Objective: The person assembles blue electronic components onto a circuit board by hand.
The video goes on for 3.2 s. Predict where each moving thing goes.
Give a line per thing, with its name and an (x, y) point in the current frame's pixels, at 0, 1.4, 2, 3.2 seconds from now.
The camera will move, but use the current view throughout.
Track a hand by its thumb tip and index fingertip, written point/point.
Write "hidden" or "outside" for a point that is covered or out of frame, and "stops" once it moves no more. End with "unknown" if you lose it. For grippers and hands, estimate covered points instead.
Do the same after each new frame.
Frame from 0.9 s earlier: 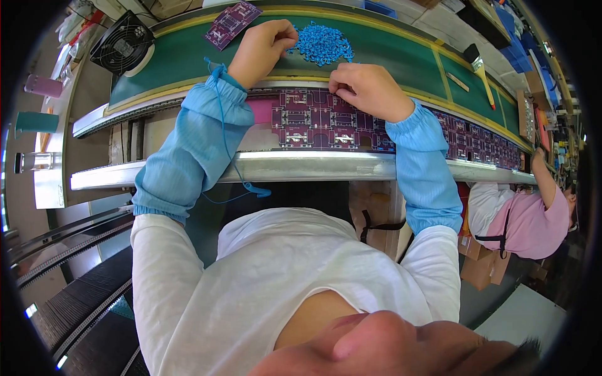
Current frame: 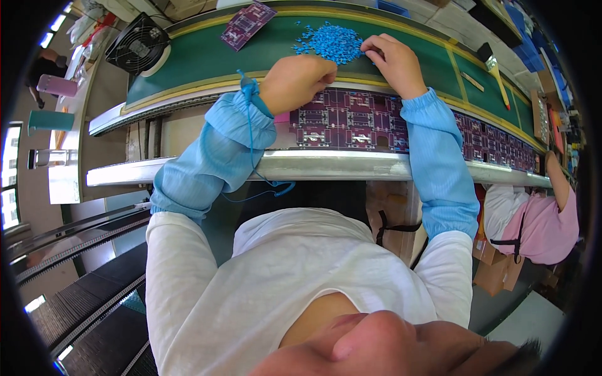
small blue electronic component: (362, 51) (365, 90) (362, 96) hidden
small blue electronic component: hidden (315, 39) (321, 77) hidden
left hand: (323, 87)/(328, 81) (312, 43)/(311, 37) (314, 81)/(316, 75) (314, 54)/(313, 44)
right hand: (368, 52)/(366, 49) (370, 90)/(368, 86) (370, 93)/(365, 89) (361, 128)/(356, 124)

